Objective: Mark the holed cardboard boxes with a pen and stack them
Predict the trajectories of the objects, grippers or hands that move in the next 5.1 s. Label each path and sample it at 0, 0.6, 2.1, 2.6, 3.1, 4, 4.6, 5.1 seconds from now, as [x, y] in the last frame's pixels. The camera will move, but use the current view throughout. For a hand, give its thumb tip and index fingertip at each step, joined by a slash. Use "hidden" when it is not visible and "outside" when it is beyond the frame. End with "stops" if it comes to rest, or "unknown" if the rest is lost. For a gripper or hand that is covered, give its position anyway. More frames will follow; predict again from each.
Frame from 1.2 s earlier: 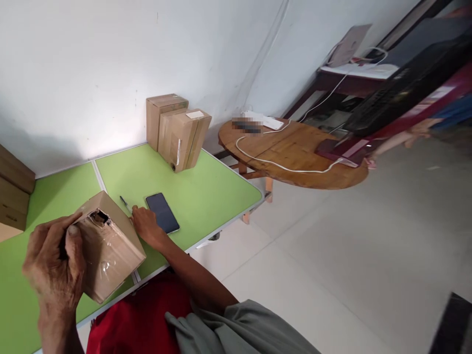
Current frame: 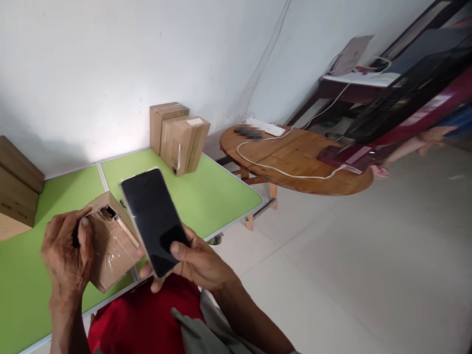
smartphone: [155, 222] [119, 244] [163, 221] stops
taped brown box with a hole: [111, 241] [97, 264] [82, 258] [144, 186] [199, 164] [205, 165] stops
flat brown box with white label and hole: [13, 214] [13, 214] [13, 214] [13, 214] [13, 214] [13, 214] [14, 235] [73, 206]
left hand: [85, 217]/[93, 211] [80, 223]/[88, 224] unknown
right hand: [169, 245]/[147, 224] [142, 260]/[113, 244] [109, 238]/[104, 264] [162, 202]/[160, 177] [207, 174]/[205, 163] [149, 201]/[150, 201] [85, 259]/[90, 222] [113, 225]/[114, 217]

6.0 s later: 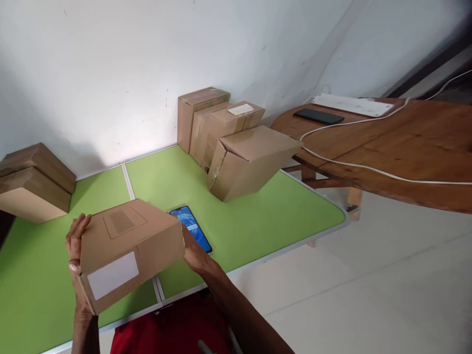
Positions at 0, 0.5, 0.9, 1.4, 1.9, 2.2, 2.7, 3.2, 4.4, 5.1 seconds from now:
pen: [153, 222] [153, 222] [153, 222] [153, 222] [153, 222] [153, 222] [153, 222] [170, 207] [147, 275] [124, 275]
flat brown box with white label and hole: [129, 251] [91, 235] [110, 248] [118, 265] [100, 274] [86, 273] [91, 273] [107, 272] [142, 279] [148, 281]
left hand: [74, 257]/[86, 216] [28, 246]/[72, 220] [40, 253]/[91, 223] [110, 254]/[95, 244] [97, 267]/[70, 251] [80, 275]/[61, 263] [94, 278]/[70, 258] [102, 269]/[89, 257] [132, 262]/[119, 239] [136, 264]/[122, 239]
right hand: [171, 213]/[142, 219] [145, 239]/[143, 234] [142, 232]/[156, 236] [112, 243]/[147, 201] [103, 259]/[135, 208] [78, 271]/[110, 215] [145, 226]/[150, 216] [147, 210]/[153, 216] [134, 261]/[132, 268] [131, 244]/[132, 243]

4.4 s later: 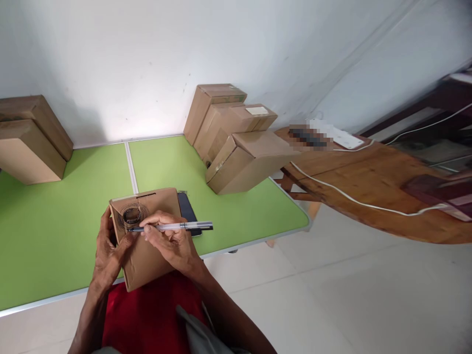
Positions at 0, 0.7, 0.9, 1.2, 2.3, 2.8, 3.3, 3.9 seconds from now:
smartphone: [188, 212] [188, 212] [188, 212] [188, 212] [184, 215] [166, 221] [155, 226] [191, 206]
pen: [173, 227] [180, 209] [185, 199] [149, 182] [161, 204] stops
flat brown box with white label and hole: [147, 241] [152, 244] [143, 242] [110, 241] [121, 236] [140, 233] [157, 227] [103, 233]
left hand: [136, 228]/[119, 208] [139, 230]/[122, 208] [129, 229]/[112, 210] [96, 232]/[85, 223] [107, 229]/[97, 219] [137, 220]/[125, 205] [137, 225]/[129, 211] [89, 229]/[83, 227]
right hand: [142, 224]/[138, 231] [144, 207]/[140, 209] [158, 195]/[153, 204] [142, 192]/[148, 202] [175, 222]/[181, 220] [172, 233]/[156, 216] [159, 232]/[140, 219] [174, 204]/[179, 216]

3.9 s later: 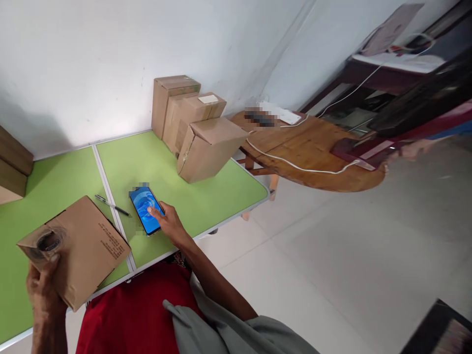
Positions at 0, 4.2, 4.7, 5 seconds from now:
flat brown box with white label and hole: [76, 251] [223, 168] stops
taped brown box with a corner hole: [10, 182] [52, 255] [36, 231] [48, 207]
left hand: [58, 250]/[51, 249] outside unknown
right hand: [146, 205]/[154, 215] [90, 193]/[80, 201] [108, 248]/[90, 197] [83, 276]/[104, 183]

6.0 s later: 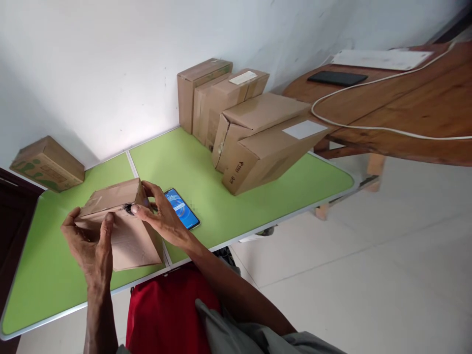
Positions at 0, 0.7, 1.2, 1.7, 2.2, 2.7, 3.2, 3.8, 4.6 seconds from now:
pen: hidden hidden [148, 201] [153, 199] [161, 193] [156, 197] [186, 155] [186, 182] [190, 184]
left hand: [111, 213]/[79, 209] [121, 210]/[99, 203] [103, 211]/[84, 208] [120, 209]/[93, 203] [139, 210]/[102, 195] [135, 208]/[103, 196] [138, 209]/[102, 195] [137, 209]/[100, 194] [133, 208]/[99, 195]
right hand: [127, 207]/[135, 184] [116, 218]/[123, 186] [180, 178]/[182, 176] [155, 209]/[155, 208] [133, 193]/[135, 191] [128, 202]/[127, 203] [161, 169]/[162, 174] [184, 201]/[190, 194] [173, 220]/[174, 216]

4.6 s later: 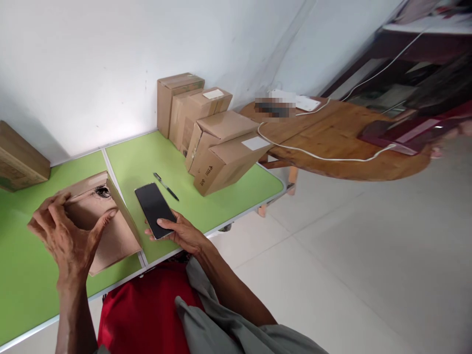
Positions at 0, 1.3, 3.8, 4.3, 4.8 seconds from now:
smartphone: [156, 210] [154, 199] [151, 211] stops
taped brown box with a corner hole: [100, 221] [100, 221] [250, 178] [250, 184] [250, 184]
cardboard box with green print: [21, 157] [21, 157] [21, 157] [21, 157] outside
left hand: [112, 208]/[71, 194] [113, 209]/[70, 193] [231, 196]/[224, 207] [45, 179]/[48, 186] outside
right hand: [152, 221]/[152, 216] [150, 200]/[156, 205] [306, 157]/[291, 173] unknown

